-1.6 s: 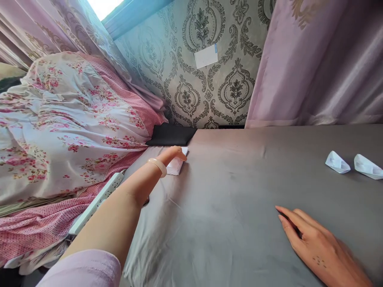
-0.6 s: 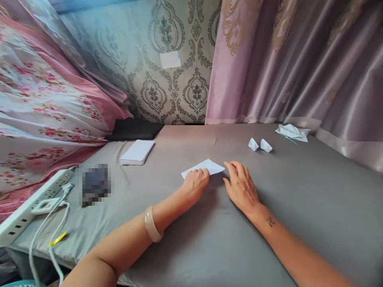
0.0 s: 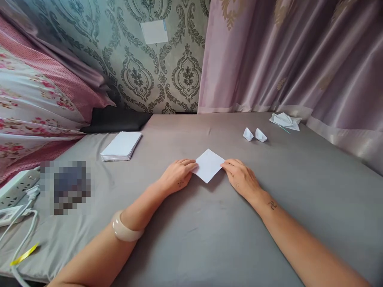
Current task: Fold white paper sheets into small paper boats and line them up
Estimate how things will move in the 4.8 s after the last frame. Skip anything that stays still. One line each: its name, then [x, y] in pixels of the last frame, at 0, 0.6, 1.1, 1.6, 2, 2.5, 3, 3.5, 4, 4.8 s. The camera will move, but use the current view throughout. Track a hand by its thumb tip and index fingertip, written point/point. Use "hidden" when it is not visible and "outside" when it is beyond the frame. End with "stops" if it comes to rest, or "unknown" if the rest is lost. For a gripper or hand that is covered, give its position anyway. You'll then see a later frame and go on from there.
white paper sheet: [208, 165] [208, 167] [210, 170] [208, 171] [207, 171] [209, 170] [207, 169] [208, 165] [206, 166] [209, 173]
left hand: [188, 171]/[199, 167] [197, 179]/[201, 176] [201, 172]/[195, 182] [199, 172]/[193, 181] [198, 173]/[193, 177] [198, 179]/[209, 177] [205, 177]/[206, 178] [197, 171]/[206, 169] [199, 171]/[204, 171] [200, 179]/[205, 181]
right hand: [228, 167]/[221, 169] [227, 180]/[212, 174] [220, 171]/[223, 184] [219, 170]/[228, 180] [220, 172]/[228, 177] [222, 171]/[219, 173] [220, 176]/[219, 180] [221, 170]/[213, 170] [218, 174]/[211, 174] [222, 182]/[212, 182]

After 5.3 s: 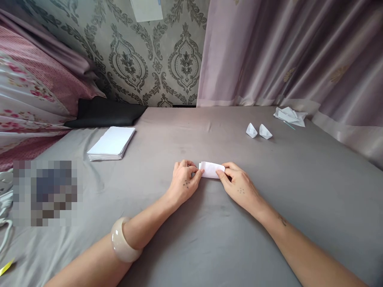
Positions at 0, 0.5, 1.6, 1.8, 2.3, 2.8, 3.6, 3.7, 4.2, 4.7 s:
left hand: [202, 170]/[202, 178] [201, 171]/[198, 179] [200, 169]/[195, 178] [200, 169]/[196, 178] [204, 174]/[205, 178] [199, 192]/[204, 179] [194, 178]/[199, 177] [198, 175]/[197, 172] [201, 175]/[204, 176] [195, 178]/[204, 167]
right hand: [219, 170]/[222, 183] [217, 169]/[223, 180] [216, 169]/[225, 179] [216, 169]/[224, 179] [218, 170]/[213, 172] [205, 191]/[202, 174] [219, 184]/[220, 182] [219, 182]/[222, 186] [222, 173]/[221, 161] [220, 173]/[212, 174]

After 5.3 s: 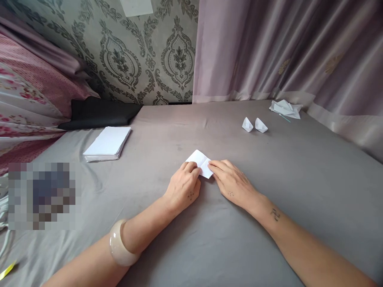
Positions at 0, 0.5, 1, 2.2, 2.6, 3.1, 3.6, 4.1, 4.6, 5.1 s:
left hand: [195, 177]/[203, 176] [196, 171]/[197, 172] [196, 170]/[196, 174] [195, 169]/[200, 167] [195, 178]/[198, 182] [188, 183]/[193, 183] [191, 161]/[190, 153] [186, 168]/[189, 159] [203, 180]/[208, 173] [198, 179]/[211, 176]
right hand: [216, 174]/[206, 171] [212, 168]/[211, 174] [211, 165]/[213, 171] [213, 165]/[216, 169] [206, 176]/[195, 170] [202, 178]/[202, 167] [202, 180]/[202, 167] [203, 181]/[202, 167] [213, 172]/[209, 164] [219, 174]/[208, 173]

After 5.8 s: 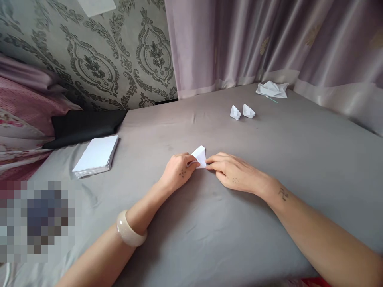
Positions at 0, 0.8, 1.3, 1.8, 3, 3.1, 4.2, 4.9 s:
left hand: [197, 162]/[198, 167] [197, 161]/[196, 167] [198, 161]/[196, 166] [193, 160]/[192, 166] [193, 160]/[191, 158] [195, 161]/[196, 162] [193, 166]/[188, 159] [199, 173]/[201, 171]
right hand: [220, 170]/[203, 173] [222, 170]/[203, 173] [223, 171]/[203, 173] [217, 170]/[206, 175] [213, 171]/[200, 169] [213, 170]/[200, 169] [213, 169]/[199, 168] [209, 165]/[207, 169]

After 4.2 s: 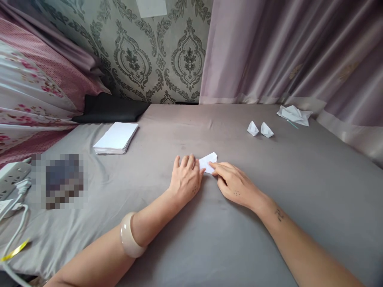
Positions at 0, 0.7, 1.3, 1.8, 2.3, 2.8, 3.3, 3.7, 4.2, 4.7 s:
left hand: [203, 170]/[199, 162] [208, 178]/[210, 176] [208, 183]/[208, 184] [208, 184]/[207, 186] [208, 184]/[210, 183] [209, 167]/[212, 163] [208, 168]/[210, 159] [206, 165]/[209, 163] [207, 164]/[209, 165] [203, 163]/[201, 166]
right hand: [222, 177]/[209, 173] [219, 173]/[216, 176] [218, 169]/[219, 175] [217, 169]/[219, 174] [218, 178]/[208, 176] [218, 179]/[209, 181] [217, 171]/[219, 161] [221, 168]/[218, 161] [221, 166]/[215, 165] [222, 167]/[217, 171]

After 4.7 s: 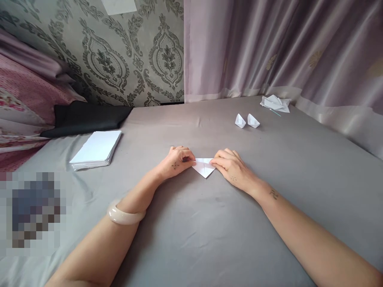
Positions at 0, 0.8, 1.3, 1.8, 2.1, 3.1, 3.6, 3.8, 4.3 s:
left hand: [195, 162]/[194, 165] [194, 164]/[197, 168] [194, 179]/[196, 176] [197, 166]/[190, 175] [201, 165]/[196, 158] [200, 162]/[198, 168] [197, 164]/[196, 169] [197, 164]/[193, 170] [196, 165]/[189, 172]
right hand: [215, 163]/[210, 168] [220, 166]/[211, 169] [212, 171]/[207, 164] [215, 167]/[214, 171] [214, 164]/[214, 163] [217, 162]/[213, 168] [215, 165]/[215, 171] [217, 162]/[215, 168] [216, 162]/[218, 169]

